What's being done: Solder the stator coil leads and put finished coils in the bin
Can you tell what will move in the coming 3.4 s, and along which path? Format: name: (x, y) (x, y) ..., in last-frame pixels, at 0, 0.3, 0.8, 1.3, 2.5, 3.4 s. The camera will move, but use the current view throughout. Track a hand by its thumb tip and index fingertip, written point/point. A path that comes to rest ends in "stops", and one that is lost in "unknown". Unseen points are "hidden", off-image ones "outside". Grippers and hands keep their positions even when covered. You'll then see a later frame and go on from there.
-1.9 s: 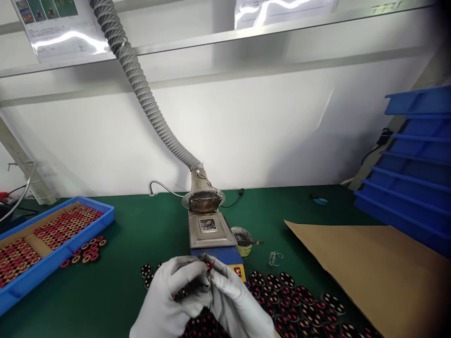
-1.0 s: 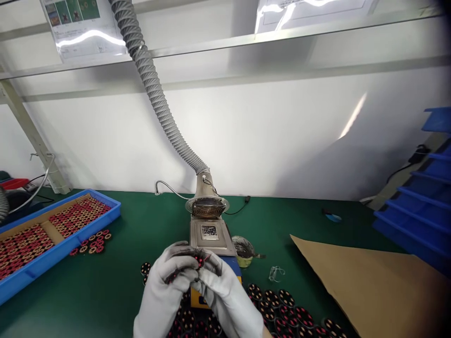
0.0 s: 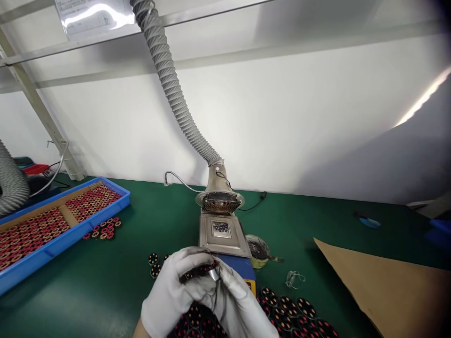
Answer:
stator coil with red windings: (209, 272) (207, 270) (212, 271) (207, 276) (215, 274) (215, 285)
left hand: (211, 279)/(216, 263) (195, 259)/(199, 257) (190, 260)/(194, 254) (193, 262)/(197, 265) (198, 273)/(197, 249) (198, 269)/(190, 252)
right hand: (219, 268)/(211, 257) (214, 271)/(209, 255) (221, 267)/(210, 256) (219, 271)/(209, 264) (211, 284)/(222, 273) (209, 288)/(220, 292)

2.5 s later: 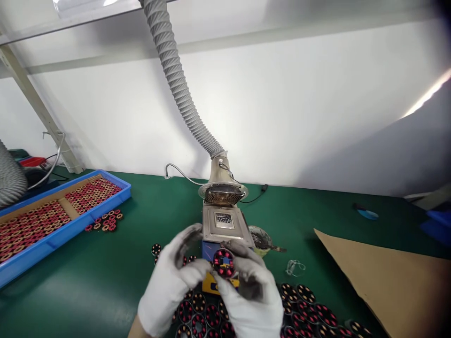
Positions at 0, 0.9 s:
stator coil with red windings: (223, 263) (223, 274)
right hand: (218, 272)/(230, 262) (217, 277)/(230, 280)

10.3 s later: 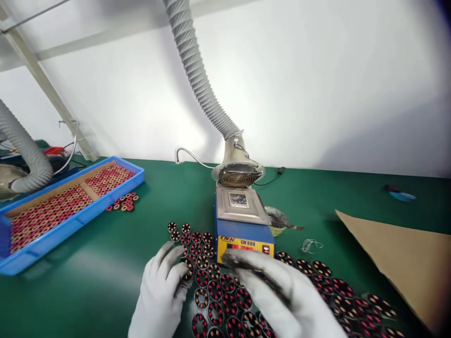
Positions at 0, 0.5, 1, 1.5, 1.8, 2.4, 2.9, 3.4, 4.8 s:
stator coil with copper windings: (186, 269) (257, 241) (248, 238) (248, 245) (243, 242) (239, 234) (234, 235) stops
left hand: (180, 275)/(188, 271) (249, 249)/(244, 215) (250, 243)/(247, 226) (250, 247)/(250, 231) (245, 246)/(243, 233) (232, 240)/(237, 227) (207, 223)/(216, 223) (236, 252)/(237, 224) (224, 249)/(226, 219)
right hand: (241, 268)/(234, 246) (281, 240)/(263, 222) (270, 230)/(258, 218) (251, 244)/(256, 239) (272, 230)/(267, 223) (247, 236)/(240, 220) (244, 233)/(232, 222) (251, 225)/(235, 220) (249, 222)/(226, 221)

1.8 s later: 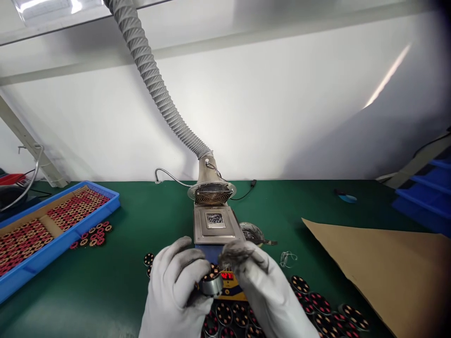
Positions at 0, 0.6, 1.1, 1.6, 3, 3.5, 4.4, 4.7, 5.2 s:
stator coil with copper windings: (210, 280) (204, 271) (198, 274) (202, 269) (201, 268) (195, 281) (200, 264) (199, 285) (204, 277)
left hand: (212, 283)/(209, 268) (199, 277)/(202, 263) (171, 262)/(181, 261) (205, 291)/(202, 259) (193, 290)/(192, 252) (171, 268)/(172, 263) (171, 272)/(179, 274) (195, 270)/(203, 254) (194, 270)/(192, 254)
right hand: (234, 264)/(230, 254) (209, 275)/(205, 252) (207, 271)/(197, 256) (211, 261)/(198, 255) (212, 255)/(192, 256) (204, 274)/(194, 261) (192, 278)/(206, 254) (196, 293)/(194, 286) (201, 286)/(210, 281)

